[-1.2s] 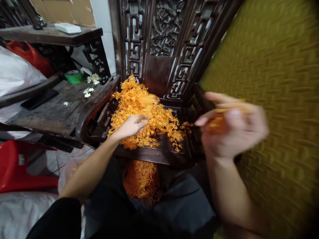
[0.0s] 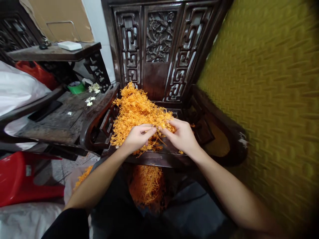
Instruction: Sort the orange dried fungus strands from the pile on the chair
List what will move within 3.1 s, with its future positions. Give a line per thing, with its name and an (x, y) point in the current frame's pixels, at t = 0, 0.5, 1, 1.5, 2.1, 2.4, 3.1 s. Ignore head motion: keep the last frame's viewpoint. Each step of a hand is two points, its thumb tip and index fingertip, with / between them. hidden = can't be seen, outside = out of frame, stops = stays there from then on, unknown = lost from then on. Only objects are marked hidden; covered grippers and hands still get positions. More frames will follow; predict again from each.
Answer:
small bunch of orange fungus bits: (170, 127) (175, 122) (177, 126) (172, 127) (188, 130) (176, 131) (171, 127)
long orange fungus strand: (159, 135) (157, 135) (147, 140) (150, 139) hidden hidden hidden
thin orange fungus strand: hidden hidden hidden hidden hidden (156, 122) (152, 134)
left hand: (156, 129)/(154, 138) (153, 125)/(148, 128) (153, 124)/(149, 126) (149, 119)/(145, 124) (143, 115)/(139, 118) (153, 124)/(151, 123) (154, 127)/(143, 128)
right hand: (160, 127)/(163, 131) (164, 120)/(164, 121) (164, 126)/(164, 121) (163, 124)/(164, 130) (181, 118)/(189, 124) (166, 123)/(163, 122) (168, 118)/(171, 125)

